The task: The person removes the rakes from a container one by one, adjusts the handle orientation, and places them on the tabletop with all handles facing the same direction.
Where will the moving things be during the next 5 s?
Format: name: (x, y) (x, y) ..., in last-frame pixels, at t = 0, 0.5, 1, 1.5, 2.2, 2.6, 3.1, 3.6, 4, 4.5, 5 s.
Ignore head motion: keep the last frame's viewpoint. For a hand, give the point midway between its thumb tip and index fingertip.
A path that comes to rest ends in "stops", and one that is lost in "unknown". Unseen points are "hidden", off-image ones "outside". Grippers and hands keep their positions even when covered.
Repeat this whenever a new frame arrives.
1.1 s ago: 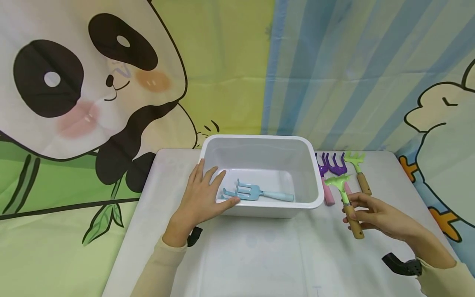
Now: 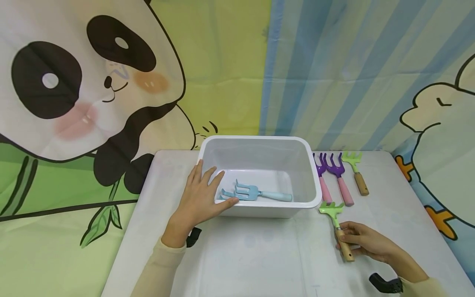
right hand: (339, 233) (338, 231) (337, 230) (342, 211) (315, 166) (285, 158) (258, 167) (256, 182) (265, 194) (263, 198) (262, 199)

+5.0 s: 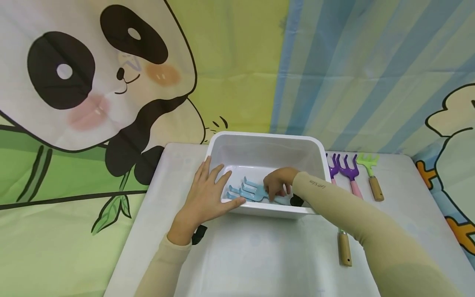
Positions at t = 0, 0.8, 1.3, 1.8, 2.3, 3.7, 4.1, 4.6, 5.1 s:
light blue rake: (269, 196) (268, 186) (269, 179) (278, 169) (294, 167) (376, 218) (381, 243) (380, 250) (375, 248)
right hand: (270, 199) (270, 189) (270, 182) (281, 173) (296, 172) (375, 226) (381, 247) (379, 255) (375, 252)

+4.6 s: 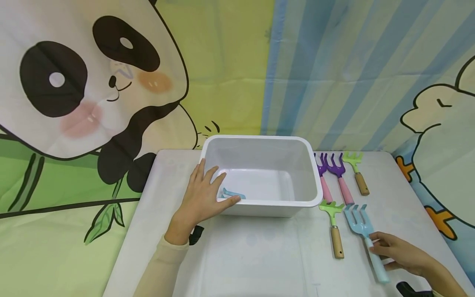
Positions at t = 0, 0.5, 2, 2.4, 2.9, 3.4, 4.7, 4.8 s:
right hand: (368, 245) (363, 243) (330, 175) (289, 161) (251, 167) (243, 182) (254, 210) (254, 209)

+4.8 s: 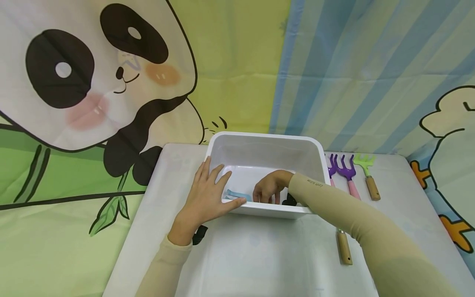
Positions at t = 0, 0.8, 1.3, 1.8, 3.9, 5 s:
light blue rake: (245, 196) (254, 193) (264, 178) (279, 167) hidden hidden
right hand: (260, 210) (258, 195) (268, 182) (282, 171) unknown

